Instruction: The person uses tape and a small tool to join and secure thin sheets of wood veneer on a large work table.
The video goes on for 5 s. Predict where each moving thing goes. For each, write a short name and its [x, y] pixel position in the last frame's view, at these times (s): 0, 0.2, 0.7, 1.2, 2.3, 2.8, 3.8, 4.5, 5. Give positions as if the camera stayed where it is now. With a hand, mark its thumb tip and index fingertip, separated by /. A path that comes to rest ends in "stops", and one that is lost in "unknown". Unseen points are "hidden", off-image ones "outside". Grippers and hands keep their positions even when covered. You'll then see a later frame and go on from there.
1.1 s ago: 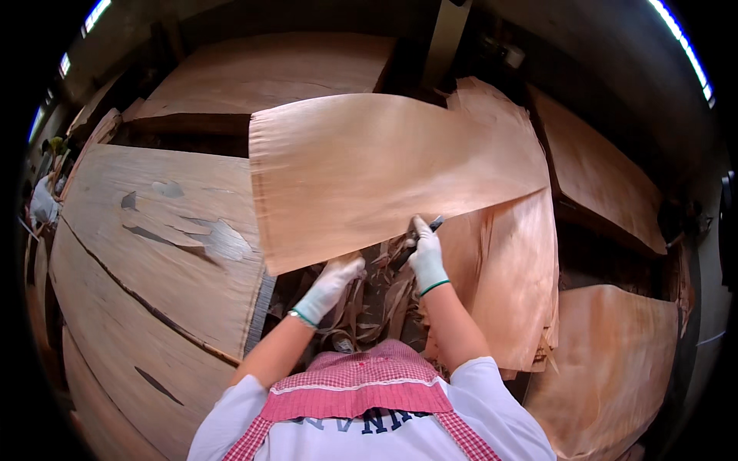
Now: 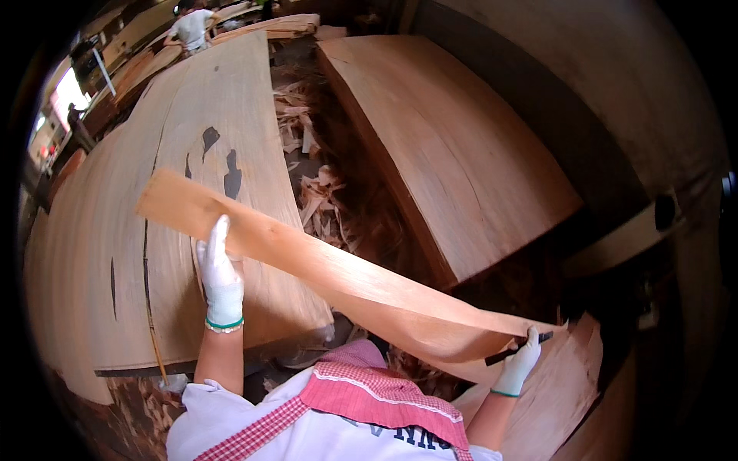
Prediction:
thin pinkish wood veneer sheet: [357, 293] [342, 254] [267, 179] [166, 122] [219, 219] [224, 222] [225, 236] [300, 249] [300, 249]
small black utility knife: [515, 349] [509, 270] [357, 111] [237, 45] [256, 127] [261, 128] [228, 158] [196, 331] [183, 225]
left hand: [222, 226]/[222, 210] [208, 213]/[208, 205] [145, 245]/[145, 246] [81, 253]/[79, 250] [266, 303]/[270, 304] [270, 307]/[275, 306] [201, 327]/[196, 338] [209, 350]/[207, 365] [192, 248]/[181, 254]
right hand: [533, 326]/[529, 329] [518, 241]/[516, 246] [346, 94]/[343, 98] [224, 29]/[223, 33] [237, 128]/[241, 129] [243, 131]/[247, 131] [220, 168]/[216, 172] [191, 319]/[193, 317] [187, 217]/[186, 215]

